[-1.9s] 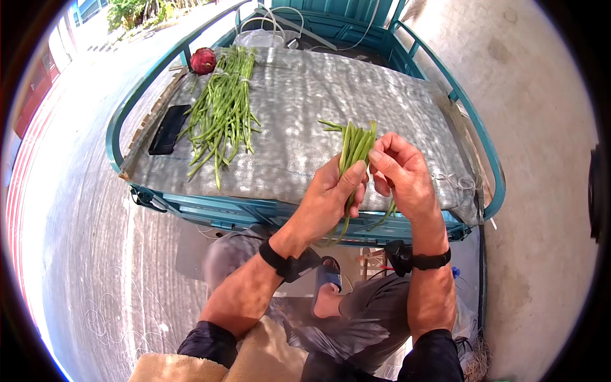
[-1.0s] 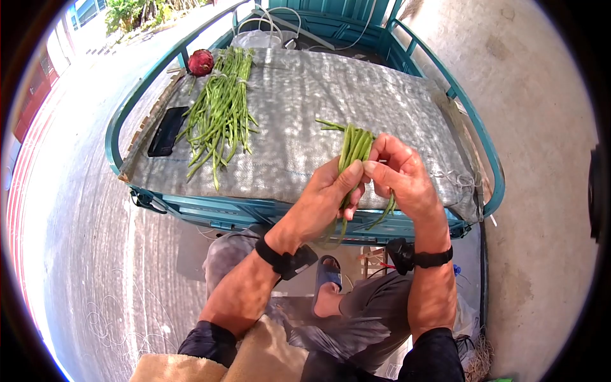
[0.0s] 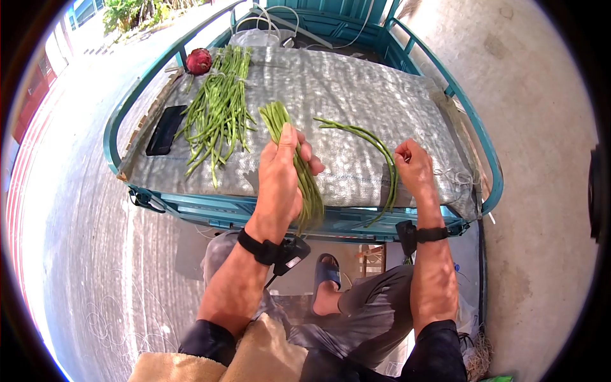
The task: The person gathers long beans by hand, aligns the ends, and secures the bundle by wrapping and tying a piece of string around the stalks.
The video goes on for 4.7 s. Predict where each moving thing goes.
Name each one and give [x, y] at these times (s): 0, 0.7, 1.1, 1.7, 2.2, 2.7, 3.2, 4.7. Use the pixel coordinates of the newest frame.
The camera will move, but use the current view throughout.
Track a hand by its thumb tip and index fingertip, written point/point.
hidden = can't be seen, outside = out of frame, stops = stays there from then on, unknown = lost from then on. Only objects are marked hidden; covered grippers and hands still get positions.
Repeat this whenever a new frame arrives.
bunch of long green beans: [298, 164] [294, 167] [301, 171] [307, 170] [306, 167] [314, 167] [339, 172] [350, 178]
single long green bean: [384, 153] [365, 159] [356, 160] [348, 153] [316, 172] [321, 171] [351, 164] hidden
left hand: [286, 125]/[303, 140] [282, 128]/[294, 139] [290, 132]/[302, 145] [297, 134]/[311, 148] [295, 131]/[309, 146] [313, 136]/[325, 146] [348, 153]/[354, 165] [360, 159]/[367, 175]
right hand: [398, 155]/[401, 153] [373, 166]/[377, 162] [353, 153]/[366, 154] [349, 139]/[356, 145] [329, 186]/[337, 180] [340, 200]/[346, 193] [358, 146]/[361, 153] [362, 154]/[369, 156]

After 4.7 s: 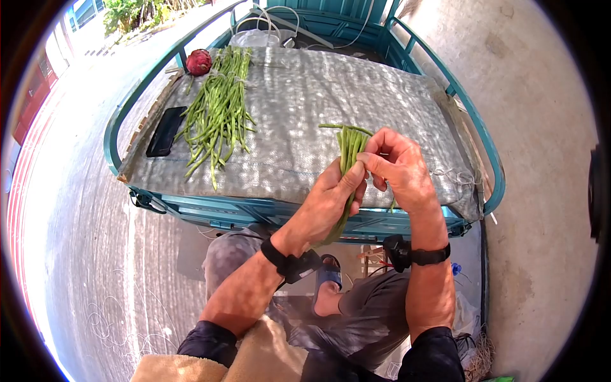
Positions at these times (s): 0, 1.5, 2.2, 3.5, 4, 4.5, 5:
bunch of long green beans: [350, 180] [324, 183] [332, 168] [329, 172] [327, 171] [318, 174] [289, 190]
single long green bean: [368, 132] [366, 158] [347, 155] [346, 170] hidden hidden hidden
left hand: [361, 161]/[368, 176] [324, 153]/[332, 164] [343, 150]/[345, 160] [323, 141]/[337, 152] [325, 143]/[346, 148] [314, 136]/[332, 148] [280, 135]/[302, 153]
right hand: [363, 155]/[369, 157] [366, 159]/[368, 157] [364, 163]/[364, 164] [345, 159]/[350, 163] [338, 168]/[344, 167] [337, 176]/[340, 166] [390, 192]/[389, 193]

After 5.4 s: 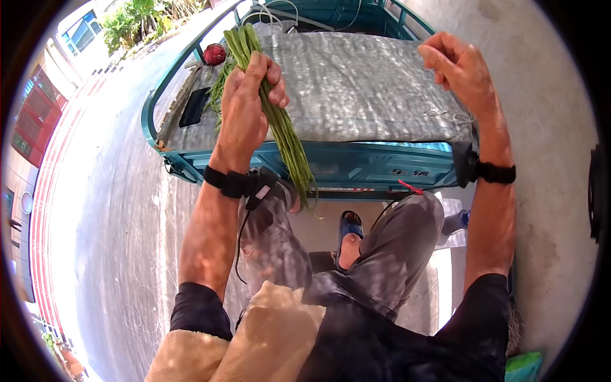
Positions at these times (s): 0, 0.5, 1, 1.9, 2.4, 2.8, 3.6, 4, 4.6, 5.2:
bunch of long green beans: [272, 110] [226, 98] [227, 151] [256, 163] [259, 162] [277, 165] [287, 169] [273, 150] [286, 121] [315, 64]
left hand: [256, 54]/[270, 68] [236, 63]/[222, 65] [247, 138]/[238, 130] [275, 154]/[266, 147] [278, 153]/[267, 149] [297, 153]/[286, 146] [317, 163]/[308, 143] [307, 140]/[289, 125] [311, 114]/[301, 94] [328, 25]/[330, 51]
right hand: [422, 50]/[423, 55] [396, 165]/[399, 142] [375, 216]/[383, 199] [365, 208]/[372, 194] [351, 201]/[359, 193] [361, 199]/[367, 192] [377, 197]/[381, 192] [377, 197]/[382, 194] [365, 198]/[368, 190] [358, 199]/[362, 191]

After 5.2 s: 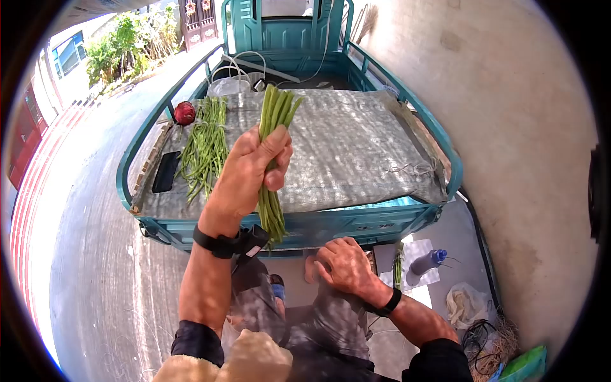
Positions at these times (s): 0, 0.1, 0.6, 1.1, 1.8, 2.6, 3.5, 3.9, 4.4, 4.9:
bunch of long green beans: [270, 164] [275, 174] [279, 195] [281, 195] [274, 188] [275, 212] [262, 208] [269, 205] [272, 171] [291, 158]
left hand: [281, 124]/[284, 148] [279, 132]/[284, 155] [283, 166]/[283, 184] [285, 172]/[288, 190] [279, 181]/[287, 192] [286, 196]/[285, 210] [269, 187]/[271, 196] [274, 181]/[277, 195] [285, 146]/[291, 164] [300, 140]/[311, 154]
right hand: [321, 266]/[324, 258] [319, 264]/[320, 256] [369, 314]/[366, 308] [345, 318]/[344, 319] [336, 308]/[335, 310] [336, 314]/[336, 314] [340, 316]/[339, 314] [344, 320]/[343, 318] [392, 194]/[389, 198] [297, 126]/[268, 136]

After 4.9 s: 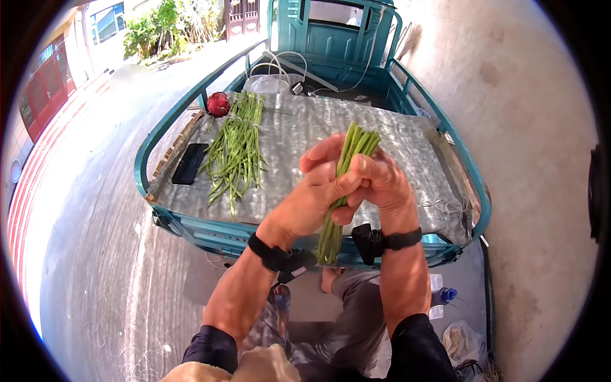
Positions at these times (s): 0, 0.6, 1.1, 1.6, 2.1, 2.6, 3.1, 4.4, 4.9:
bunch of long green beans: [342, 189] [335, 192] [334, 197] [312, 191] [299, 189] [297, 189] [288, 188] [280, 184] [295, 187]
piece of white string: [439, 206] [439, 206] [439, 206] [439, 206] [431, 205] [369, 193] [322, 183] stops
left hand: [356, 170]/[362, 187] [353, 189]/[348, 187] [345, 197]/[340, 187] [323, 172]/[322, 184] [309, 168]/[310, 181] [306, 167]/[308, 181] [296, 163]/[302, 176] [289, 165]/[286, 169] [310, 176]/[309, 172]
right hand: [360, 158]/[318, 157] [341, 161]/[329, 181] [342, 164]/[331, 183] [391, 168]/[392, 170] [431, 209]/[431, 202] [373, 166]/[372, 163] [315, 176]/[316, 173] [337, 178]/[340, 180] [331, 180]/[335, 183]

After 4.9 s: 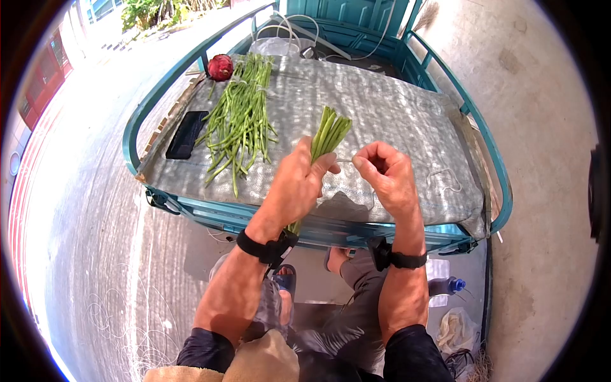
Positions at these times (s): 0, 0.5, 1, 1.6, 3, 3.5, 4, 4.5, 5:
bunch of long green beans: [311, 167] [316, 182] [323, 220] [305, 180] [317, 187] [321, 185] [322, 184] [323, 185] [330, 191]
piece of white string: [349, 161] [363, 172] [365, 206] [335, 164] [344, 167] [343, 173] [342, 176] [342, 177] [352, 178]
left hand: [332, 154]/[329, 148] [340, 181]/[326, 168] [356, 229]/[346, 216] [326, 167]/[312, 151] [338, 160]/[333, 168] [330, 153]/[336, 161] [326, 152]/[332, 160] [332, 153]/[335, 157] [338, 159]/[340, 164]
right hand: [356, 160]/[359, 164] [370, 166]/[370, 164] [374, 176]/[375, 169] [358, 188]/[358, 188] [371, 170]/[363, 178] [393, 147]/[381, 152] [346, 169]/[346, 166] [341, 174]/[343, 164] [353, 171]/[352, 162]

